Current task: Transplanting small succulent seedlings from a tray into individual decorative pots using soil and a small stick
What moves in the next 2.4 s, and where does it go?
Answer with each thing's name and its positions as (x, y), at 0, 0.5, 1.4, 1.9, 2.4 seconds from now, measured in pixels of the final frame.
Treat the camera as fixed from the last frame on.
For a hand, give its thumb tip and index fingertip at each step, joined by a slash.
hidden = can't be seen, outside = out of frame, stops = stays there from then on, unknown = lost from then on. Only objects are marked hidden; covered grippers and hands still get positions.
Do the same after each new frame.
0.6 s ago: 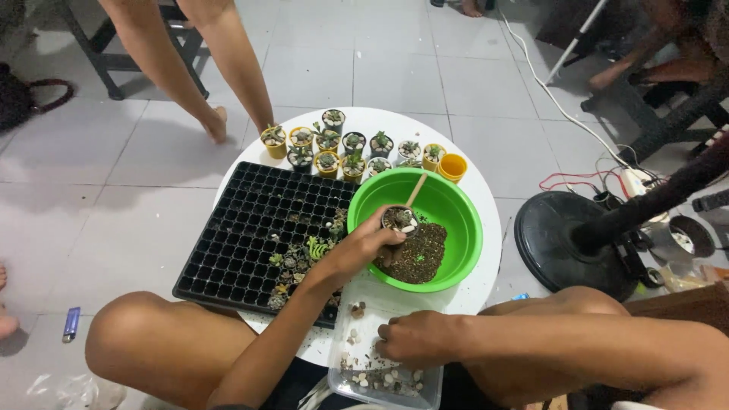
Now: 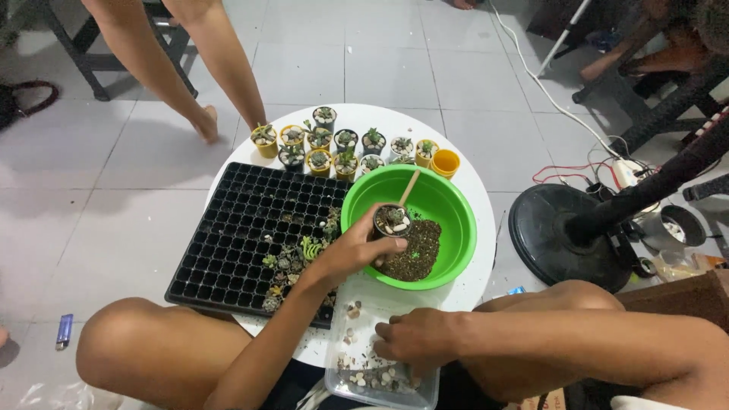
small black pot with succulent and pebbles: (392, 222) (397, 229) (389, 228) (404, 247) (402, 246)
left hand: (403, 244)/(402, 199) (412, 256)/(409, 212) (407, 254)/(406, 211) (416, 275)/(413, 232) (411, 274)/(413, 233)
right hand: (420, 380)/(392, 348) (413, 359)/(408, 360) (429, 236)/(420, 232) (415, 228)/(409, 220) (413, 224)/(407, 217)

